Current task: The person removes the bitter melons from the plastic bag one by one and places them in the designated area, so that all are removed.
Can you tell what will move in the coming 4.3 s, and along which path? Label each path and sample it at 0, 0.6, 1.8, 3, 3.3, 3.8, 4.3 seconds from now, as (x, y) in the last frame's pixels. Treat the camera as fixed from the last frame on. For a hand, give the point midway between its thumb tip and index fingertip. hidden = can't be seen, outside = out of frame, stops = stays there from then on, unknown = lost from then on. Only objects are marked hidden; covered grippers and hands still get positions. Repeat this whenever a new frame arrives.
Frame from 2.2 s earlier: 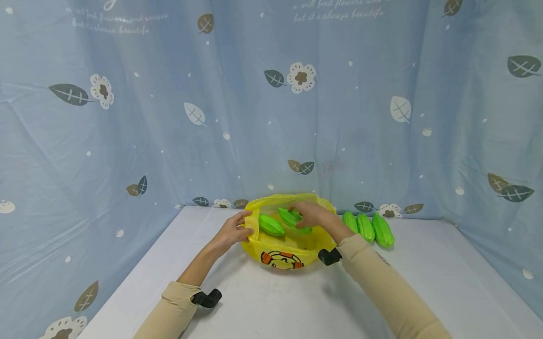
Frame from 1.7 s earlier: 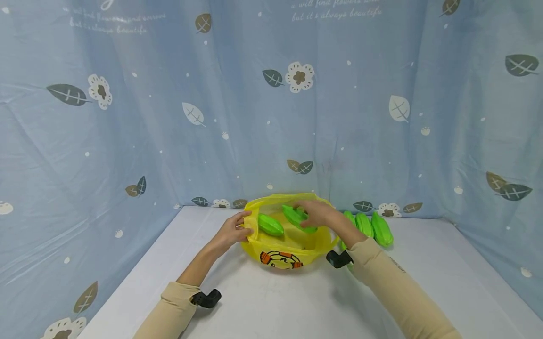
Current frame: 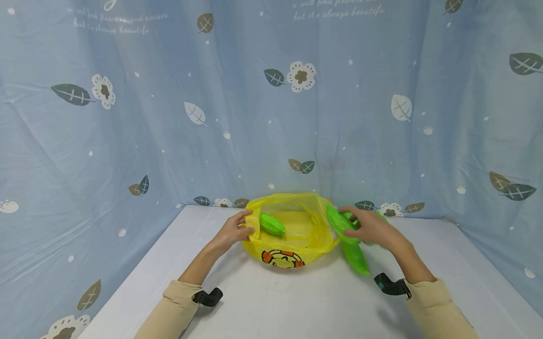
green toy bitter melon: (342, 225) (361, 232) (381, 251) (377, 258) stops
right hand: (340, 224) (360, 231) (379, 247) (376, 254) (376, 254) (376, 252) (374, 245)

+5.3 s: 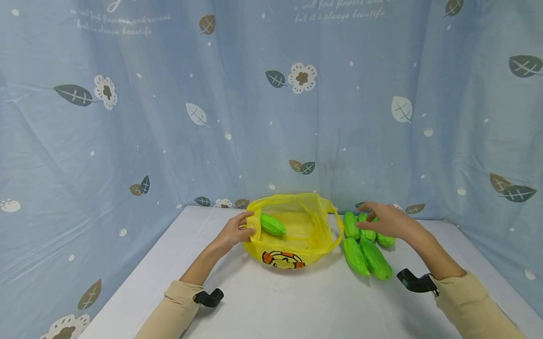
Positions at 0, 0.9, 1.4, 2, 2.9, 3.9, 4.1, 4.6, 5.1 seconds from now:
right hand: (355, 222) (326, 210) (313, 208) (302, 211) (289, 218) (280, 219) (280, 219) (276, 222) (272, 225)

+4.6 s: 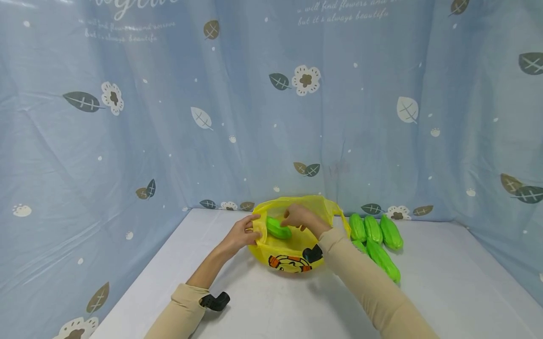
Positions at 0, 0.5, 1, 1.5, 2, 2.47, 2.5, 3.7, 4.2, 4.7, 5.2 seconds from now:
green toy bitter melon: (277, 228) (277, 228) (278, 229) (279, 229) (280, 230) (281, 229) (281, 230) (295, 226) (303, 224) (318, 223) (342, 229)
right hand: (280, 224) (277, 227) (280, 229) (279, 226) (276, 228) (278, 227) (278, 227) (291, 224) (302, 221) (318, 220) (343, 226)

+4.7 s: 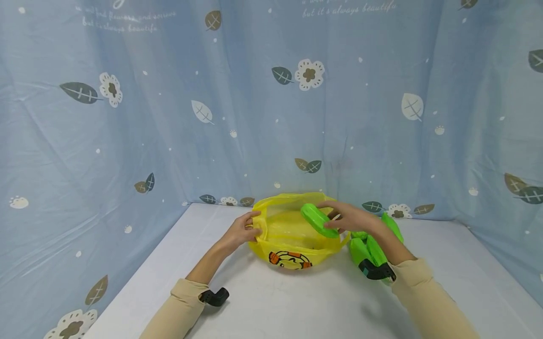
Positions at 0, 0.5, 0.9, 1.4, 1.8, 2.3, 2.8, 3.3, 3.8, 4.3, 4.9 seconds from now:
green toy bitter melon: (319, 220) (344, 227) (359, 232) (375, 237) (383, 239) (392, 246) (399, 250) (402, 255) (406, 260) stops
right hand: (319, 217) (344, 224) (359, 230) (377, 234) (384, 238) (395, 243) (403, 246) (405, 249) (408, 255) (406, 258) (406, 259)

